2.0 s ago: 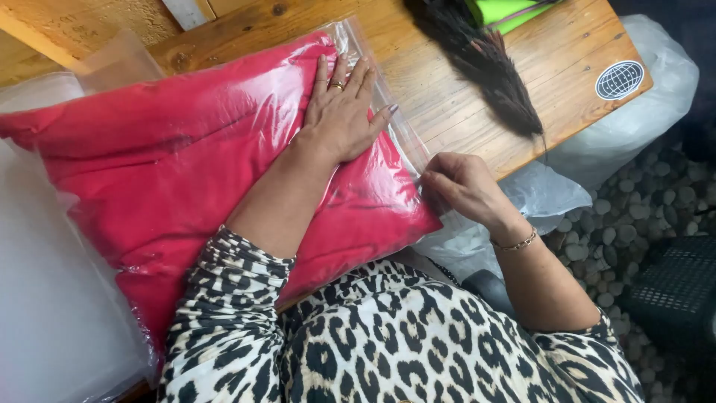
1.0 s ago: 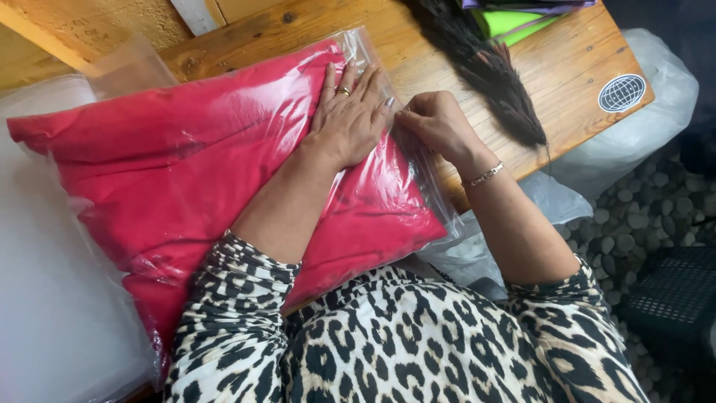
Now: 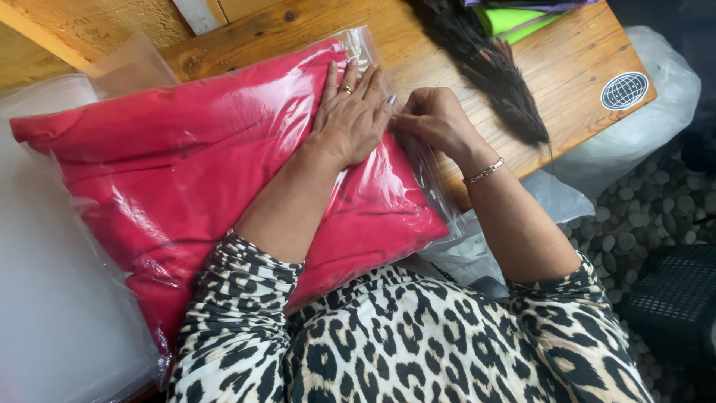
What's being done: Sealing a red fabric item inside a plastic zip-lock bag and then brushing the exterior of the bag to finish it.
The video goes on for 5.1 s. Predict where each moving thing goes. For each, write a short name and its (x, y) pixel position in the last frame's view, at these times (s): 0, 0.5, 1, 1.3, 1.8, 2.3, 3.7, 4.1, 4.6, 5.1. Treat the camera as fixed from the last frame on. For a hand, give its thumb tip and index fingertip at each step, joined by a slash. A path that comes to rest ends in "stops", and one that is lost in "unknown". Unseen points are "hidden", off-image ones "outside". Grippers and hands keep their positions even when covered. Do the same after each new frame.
left hand: (395, 99)/(382, 67) (392, 98)/(381, 65) (389, 87)/(372, 51) (385, 83)/(371, 48) (380, 79)/(366, 41) (379, 75)/(365, 40) (375, 72)/(360, 34) (381, 76)/(362, 34) (383, 77)/(364, 41) (382, 87)/(368, 47)
right hand: (387, 121)/(408, 121) (391, 104)/(401, 114) (382, 92)/(393, 108) (383, 95)/(392, 99) (378, 79)/(384, 87) (379, 71)/(384, 84) (371, 60)/(374, 69) (367, 61)/(384, 77) (376, 73)/(383, 82) (382, 101)/(403, 113)

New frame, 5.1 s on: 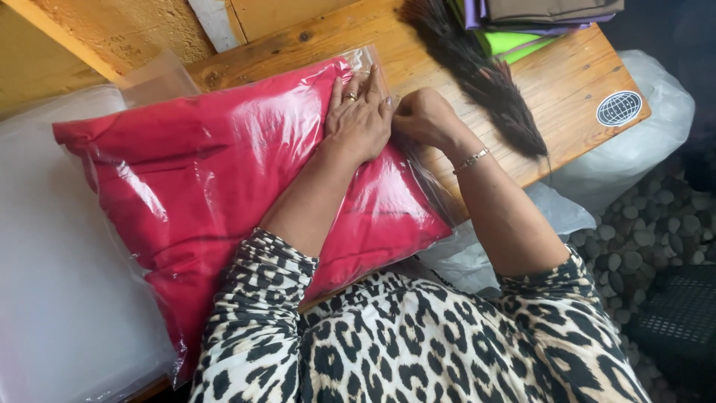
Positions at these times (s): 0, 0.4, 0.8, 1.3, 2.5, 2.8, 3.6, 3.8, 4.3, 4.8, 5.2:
left hand: (389, 102)/(377, 66) (391, 104)/(378, 69) (406, 102)/(398, 75) (426, 209)/(406, 164) (422, 212)/(411, 169) (421, 213)/(410, 169) (420, 215)/(411, 170) (420, 216)/(411, 171) (420, 215)/(410, 172) (422, 211)/(410, 166) (420, 209)/(406, 161)
right hand: (389, 116)/(408, 127) (426, 191)/(434, 195) (459, 195)/(458, 206) (438, 225)/(448, 217) (433, 202)/(442, 190) (427, 174)/(428, 168) (407, 149)/(412, 147) (405, 147)/(410, 146) (402, 150)/(404, 148) (406, 144)/(406, 142) (409, 153)/(409, 152)

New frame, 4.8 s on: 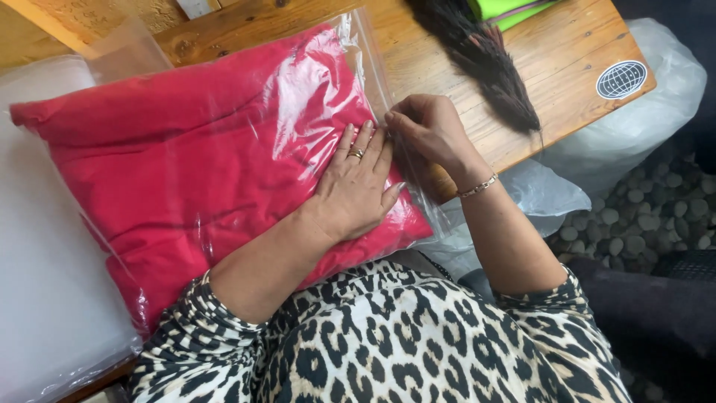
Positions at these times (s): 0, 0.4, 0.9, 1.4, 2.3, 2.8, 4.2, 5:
left hand: (403, 188)/(392, 140) (401, 185)/(387, 134) (402, 185)/(386, 135) (404, 185)/(389, 135) (357, 76)/(368, 95) (357, 83)/(370, 103) (376, 92)/(367, 100) (345, 64)/(349, 89)
right hand: (387, 117)/(388, 115) (392, 127)/(393, 126) (385, 131)/(388, 128) (390, 128)/(391, 126) (393, 130)/(393, 130) (395, 129)/(399, 130) (378, 107)/(393, 114) (384, 119)/(398, 128)

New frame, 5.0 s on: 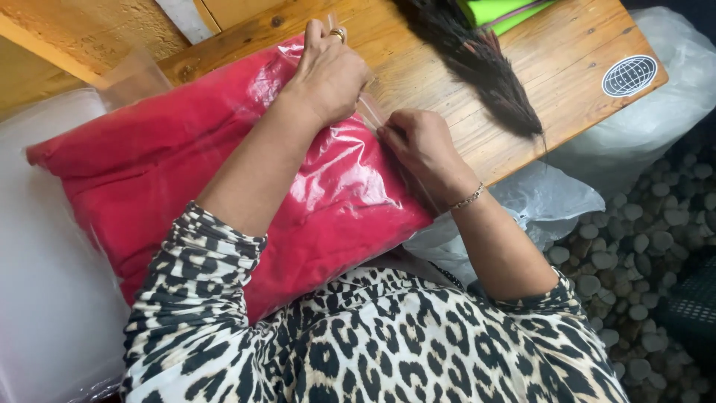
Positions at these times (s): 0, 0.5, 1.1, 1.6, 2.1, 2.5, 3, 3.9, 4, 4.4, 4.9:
clear zip-lock bag containing red fabric: (241, 182) (239, 180) (243, 183) (240, 182) (237, 184) (239, 187) (247, 187) (268, 201) (266, 200) (264, 190) (269, 187)
left hand: (340, 78)/(346, 103) (339, 76)/(339, 100) (340, 79)/(342, 102) (325, 78)/(334, 95) (315, 76)/(326, 95) (306, 76)/(322, 95) (314, 72)/(317, 84) (310, 39)/(320, 47) (311, 39)/(319, 46) (324, 26)/(321, 39) (330, 30)/(329, 32)
right hand: (382, 131)/(396, 139) (390, 138)/(404, 149) (402, 153)/(422, 168) (408, 163)/(425, 175) (428, 176)/(447, 190) (437, 182)/(464, 200) (445, 196)/(474, 213) (332, 48)/(344, 48) (334, 49)/(348, 55) (402, 112)/(421, 124) (458, 187)/(473, 203)

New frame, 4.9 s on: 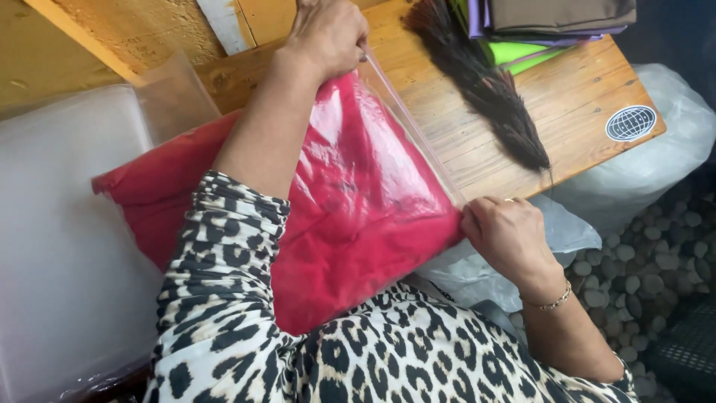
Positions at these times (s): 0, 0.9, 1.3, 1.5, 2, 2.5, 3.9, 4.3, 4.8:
clear zip-lock bag containing red fabric: (291, 196) (287, 194) (302, 175) (302, 175) (303, 178) (290, 186) (292, 185) (309, 178) (310, 185)
dark feather duster: (487, 88) (487, 88) (487, 88) (481, 84) (321, 134) (377, 98) (357, 140) (150, 326) (414, 126)
left hand: (363, 57)/(361, 58) (338, 44)/(347, 58) unknown
right hand: (469, 212)/(483, 228) (478, 207)/(494, 227) (501, 161)/(517, 164) (499, 138)/(522, 105) (396, 198)/(389, 177) (415, 129)/(411, 109) (421, 143)/(423, 137) (350, 248)/(332, 221) (455, 99)/(466, 82)

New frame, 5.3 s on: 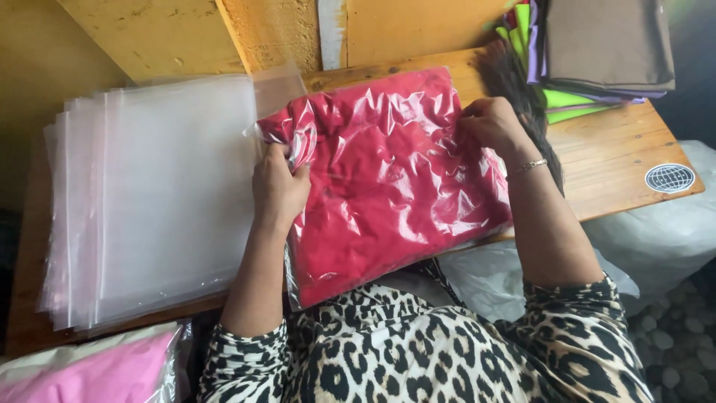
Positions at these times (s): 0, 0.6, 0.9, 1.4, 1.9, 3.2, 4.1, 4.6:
clear zip-lock bag containing red fabric: (386, 182) (385, 124) (370, 140) (373, 133) (370, 131) (406, 153) (418, 160) (405, 165)
dark feather duster: (524, 110) (524, 110) (523, 113) (302, 161) (502, 90) (414, 80) (342, 166) (473, 85)
left hand: (303, 165)/(289, 154) (270, 185)/(282, 185) (285, 196)/(292, 186) (380, 225)/(357, 195) (376, 234)/(338, 177) (368, 252)/(355, 234) (396, 229)/(367, 189) (404, 224)/(366, 169)
right hand: (461, 122)/(462, 116) (544, 95)/(535, 84) (522, 156)/(540, 147) (378, 223)/(358, 191) (499, 136)/(505, 133) (445, 156)/(440, 133) (400, 217)/(390, 201) (481, 170)/(484, 162)

